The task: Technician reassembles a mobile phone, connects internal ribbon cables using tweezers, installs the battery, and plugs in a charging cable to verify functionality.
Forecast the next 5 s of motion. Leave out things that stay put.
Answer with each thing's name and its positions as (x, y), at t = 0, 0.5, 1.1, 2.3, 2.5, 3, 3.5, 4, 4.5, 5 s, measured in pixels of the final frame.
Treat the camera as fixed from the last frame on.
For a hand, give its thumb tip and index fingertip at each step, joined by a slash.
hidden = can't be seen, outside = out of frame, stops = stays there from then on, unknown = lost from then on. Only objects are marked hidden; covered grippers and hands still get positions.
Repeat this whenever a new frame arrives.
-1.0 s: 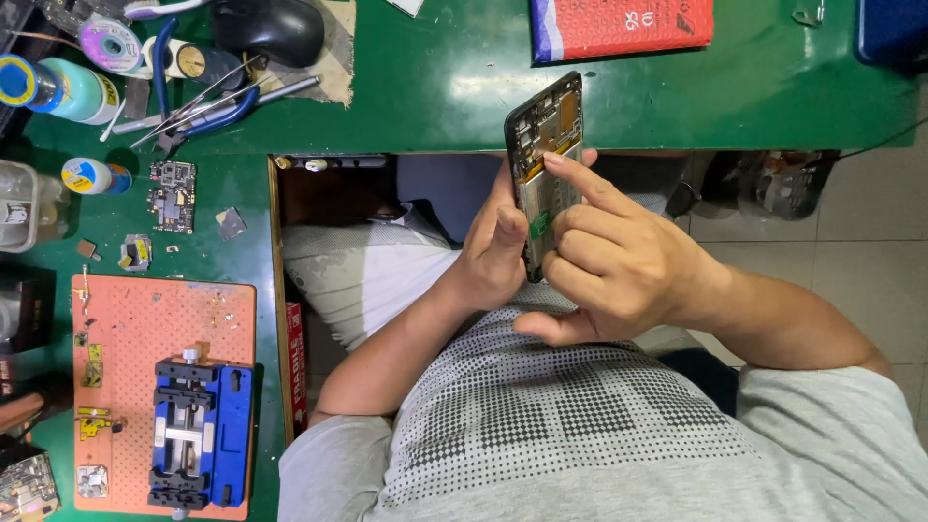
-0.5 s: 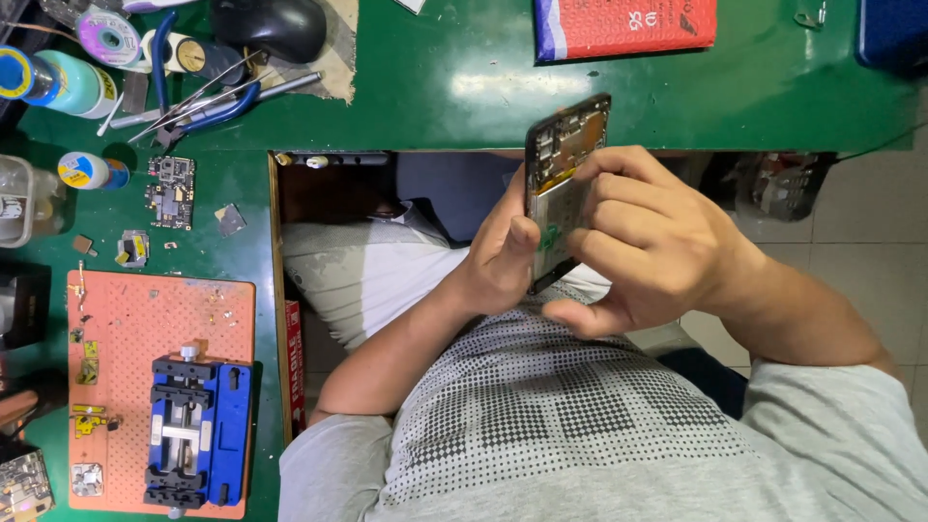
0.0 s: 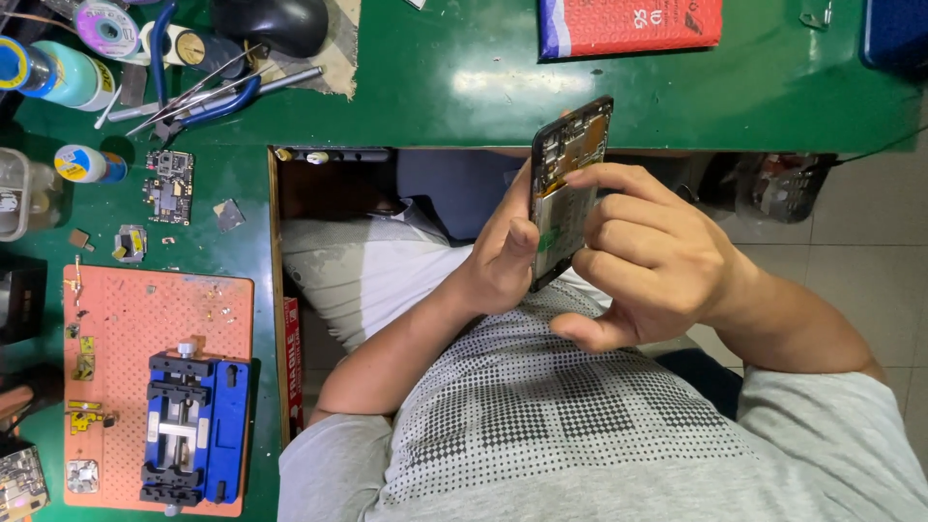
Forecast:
opened smartphone: (570, 191) (561, 185) (552, 209) (551, 178) (551, 200) (590, 64) outside outside outside hidden
phone motherboard with copper patch: (574, 142) (563, 130) (554, 156) hidden hidden (733, 37) (756, 17) (727, 48) (534, 141) (271, 341)
left hand: (518, 228)/(571, 125) (525, 233)/(572, 141) (553, 200)/(566, 156) (568, 202)/(543, 122) (565, 208)/(549, 147) (601, 71)/outside (620, 41)/outside (620, 61)/outside (325, 297)/(281, 252) outside
right hand: (555, 330)/(586, 269) (543, 351)/(580, 287) (626, 153)/(639, 134) (575, 169)/(583, 134) (594, 159)/(600, 145) (792, 21)/(780, 25) (787, 25)/(793, 5) (745, 63)/(757, 59) (556, 161)/(570, 152) (259, 333)/(276, 306)

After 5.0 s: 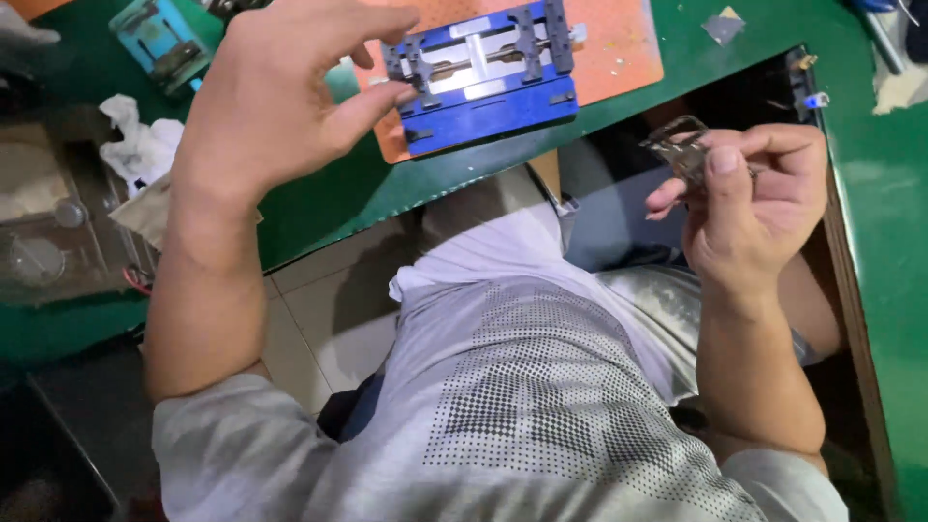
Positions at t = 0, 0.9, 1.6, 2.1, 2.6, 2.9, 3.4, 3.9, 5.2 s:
phone motherboard with copper patch: (686, 157) (477, 94) (503, 79) (483, 62) (481, 65) (479, 65) (476, 66) (471, 65) (463, 68)
blue circuit board vise: (481, 78) (498, 74) (507, 69) (507, 70) (510, 69) (510, 67) (507, 69) (504, 67) (501, 74)
left hand: (407, 86)/(411, 32) (491, 157)/(477, 17) (492, 111)/outside (479, 97)/outside (476, 93)/outside (468, 94)/outside (475, 97)/outside (472, 103)/outside (467, 93)/outside
right hand: (727, 149)/(743, 152) (555, 80)/(568, 42) (560, 98)/(577, 13) (563, 98)/(576, 17) (563, 100)/(574, 24) (577, 98)/(586, 43) (573, 110)/(588, 47) (584, 84)/(596, 39) (567, 23)/(568, 11)

